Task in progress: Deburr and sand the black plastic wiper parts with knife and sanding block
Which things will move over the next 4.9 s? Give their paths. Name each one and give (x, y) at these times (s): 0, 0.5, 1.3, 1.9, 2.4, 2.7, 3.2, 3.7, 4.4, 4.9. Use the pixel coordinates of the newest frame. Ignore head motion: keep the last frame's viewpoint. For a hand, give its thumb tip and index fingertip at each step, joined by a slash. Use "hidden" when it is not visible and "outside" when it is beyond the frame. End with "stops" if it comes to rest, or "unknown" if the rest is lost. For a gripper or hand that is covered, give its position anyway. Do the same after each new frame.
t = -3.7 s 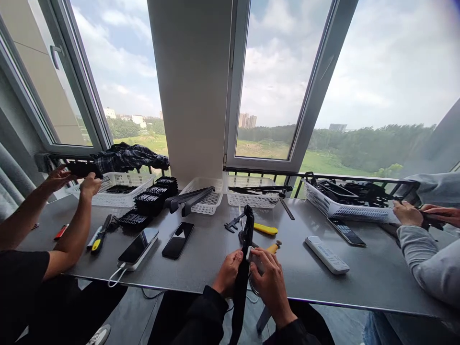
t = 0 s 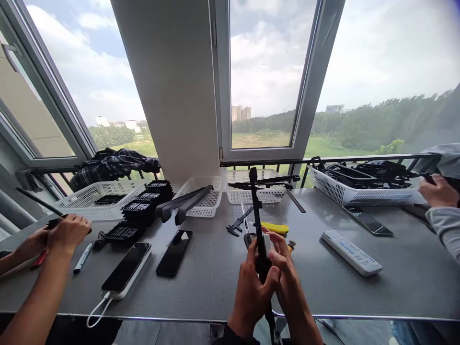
long black plastic wiper part: (262, 257) (260, 249) (260, 240) (267, 244) (265, 244) (263, 244) (262, 251) (260, 251) (257, 247) (252, 250)
gray sanding block: (267, 246) (264, 238) (265, 236) (274, 241) (270, 241) (267, 241) (262, 241) (263, 241) (273, 240) (271, 246)
left hand: (277, 266)/(263, 237) (270, 259)/(261, 234) (271, 250)/(265, 230) (279, 254)/(274, 228) (274, 253)/(270, 235) (275, 250)/(268, 237) (267, 239)/(267, 252) (270, 241)/(267, 255) (251, 234)/(266, 243) (240, 232)/(256, 235)
right hand: (271, 249)/(264, 235) (261, 238)/(265, 212) (263, 237)/(269, 215) (272, 242)/(278, 221) unknown

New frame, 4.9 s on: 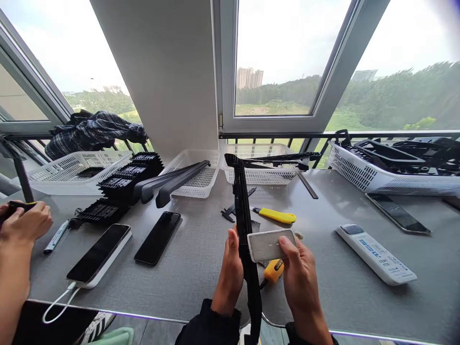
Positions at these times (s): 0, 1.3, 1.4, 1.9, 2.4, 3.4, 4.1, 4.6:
long black plastic wiper part: (247, 251) (270, 252) (269, 252) (267, 252) (265, 259) (248, 253) (243, 250) (247, 248)
gray sanding block: (272, 245) (282, 237) (278, 237) (290, 229) (281, 243) (249, 250) (264, 251) (276, 249)
left hand: (232, 228)/(254, 229) (266, 256)/(277, 246) (267, 256)/(278, 246) (267, 254)/(265, 220) (261, 249)/(261, 218) (239, 226)/(240, 213) stops
right hand: (279, 235)/(274, 244) (293, 232)/(289, 249) (292, 231)/(288, 249) (306, 245)/(296, 234) (289, 244)/(294, 245) (260, 248)/(264, 250) (270, 250)/(274, 253) (282, 247)/(286, 248)

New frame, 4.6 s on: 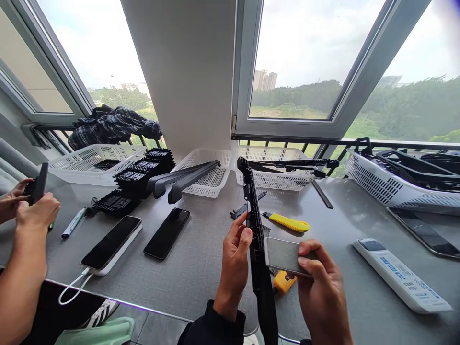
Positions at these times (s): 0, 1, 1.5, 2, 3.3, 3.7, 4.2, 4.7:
long black plastic wiper part: (258, 252) (271, 260) (259, 242) hidden (254, 222) (254, 220) (251, 224) (237, 218)
gray sanding block: (289, 257) (291, 248) (278, 258) (275, 253) (274, 257) (270, 257) stops
left hand: (249, 226)/(249, 213) (269, 238)/(273, 225) (250, 226)/(247, 212) unknown
right hand: (296, 255)/(300, 257) (297, 245)/(298, 245) (282, 257)/(282, 257) (281, 254)/(279, 254) (285, 241)/(282, 260) (267, 250)/(270, 255) (272, 248)/(276, 260) (270, 249)/(277, 265)

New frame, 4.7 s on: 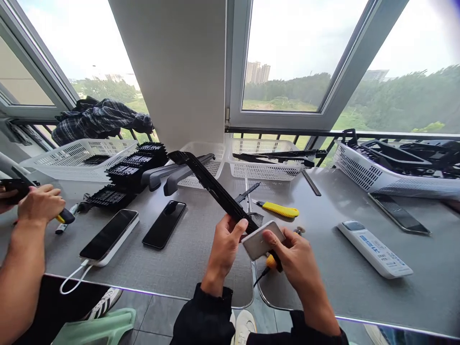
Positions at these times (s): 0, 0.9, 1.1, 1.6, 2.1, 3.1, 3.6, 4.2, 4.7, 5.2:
long black plastic wiper part: (231, 207) (247, 221) (245, 221) (242, 218) (246, 220) (246, 225) (240, 219) (247, 212) (246, 209) (235, 204)
gray sanding block: (262, 241) (267, 242) (265, 241) (253, 238) (258, 239) (255, 235) (250, 240) (261, 239) (268, 237) (256, 239)
left hand: (247, 218)/(248, 216) (257, 228)/(259, 228) (253, 225)/(255, 225) (247, 218)/(249, 220) (235, 214)/(240, 214) (242, 213)/(250, 225) (234, 214)/(238, 214) (253, 228)/(257, 218) (253, 228)/(257, 218) (241, 218)/(244, 210)
right hand: (262, 233)/(269, 248) (263, 236)/(267, 232) (264, 234)/(268, 232) (250, 232)/(253, 229) (257, 229)/(260, 228) (248, 238)/(252, 233) (243, 248)/(238, 232) (246, 243)/(250, 236) (252, 240)/(264, 210) (244, 239)/(253, 214)

